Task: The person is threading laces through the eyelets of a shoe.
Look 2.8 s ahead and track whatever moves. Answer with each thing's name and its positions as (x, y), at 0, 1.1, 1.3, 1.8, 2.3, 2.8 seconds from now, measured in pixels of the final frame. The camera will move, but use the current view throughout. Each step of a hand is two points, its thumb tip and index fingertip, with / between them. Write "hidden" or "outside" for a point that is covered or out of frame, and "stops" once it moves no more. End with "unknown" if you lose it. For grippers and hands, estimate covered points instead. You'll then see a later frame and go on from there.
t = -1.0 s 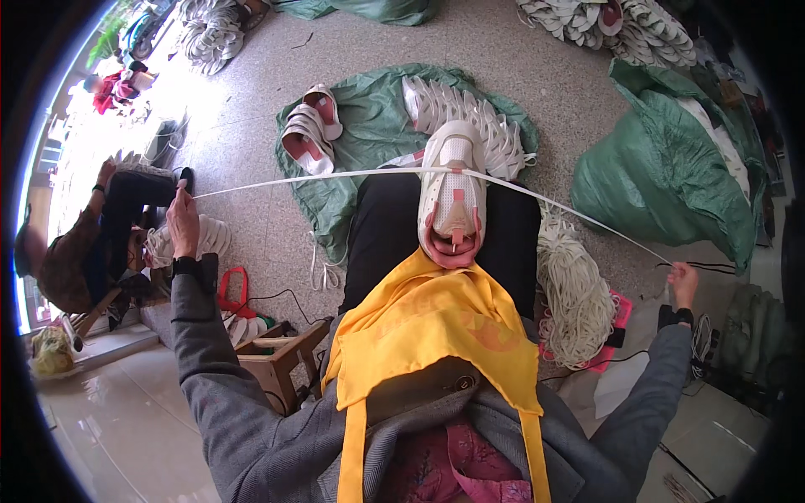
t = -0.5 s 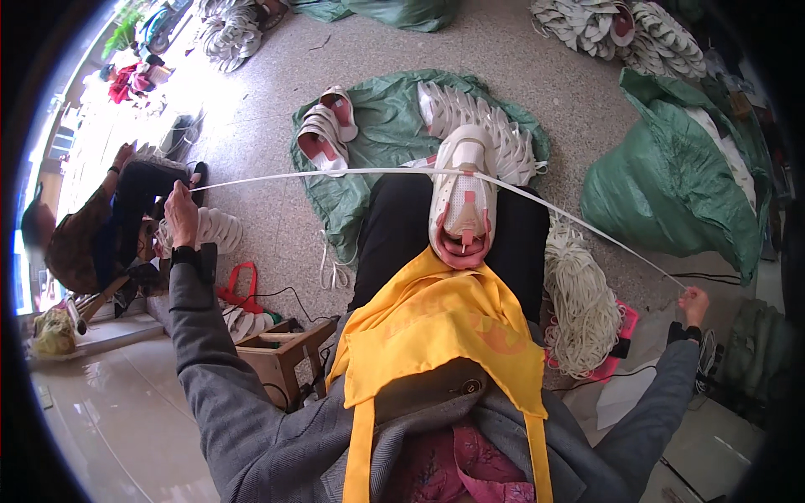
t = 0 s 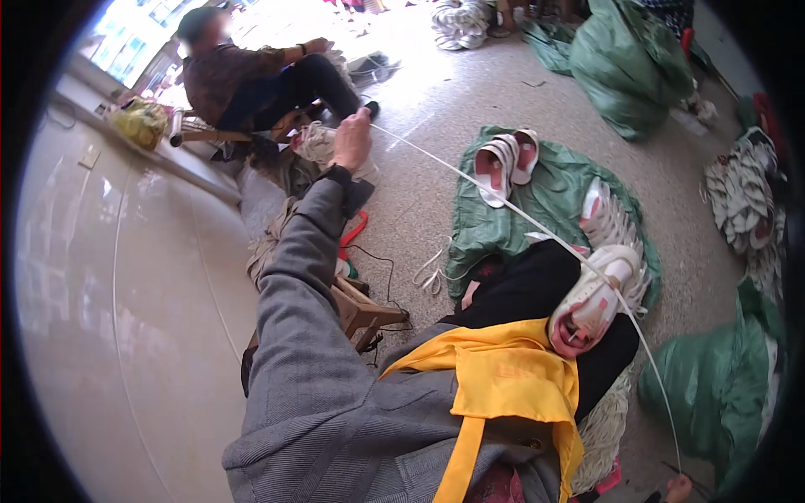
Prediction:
left hand: (362, 122)/(364, 115) (364, 116)/(366, 110) (370, 113)/(371, 109) (408, 102)/(407, 103) (522, 294)/(513, 297) (568, 277)/(562, 275)
right hand: (687, 471)/(683, 472) (701, 461)/(695, 465) (707, 459)/(701, 462) (712, 407)/(703, 417) (645, 385)/(640, 376) (618, 331)/(614, 325)

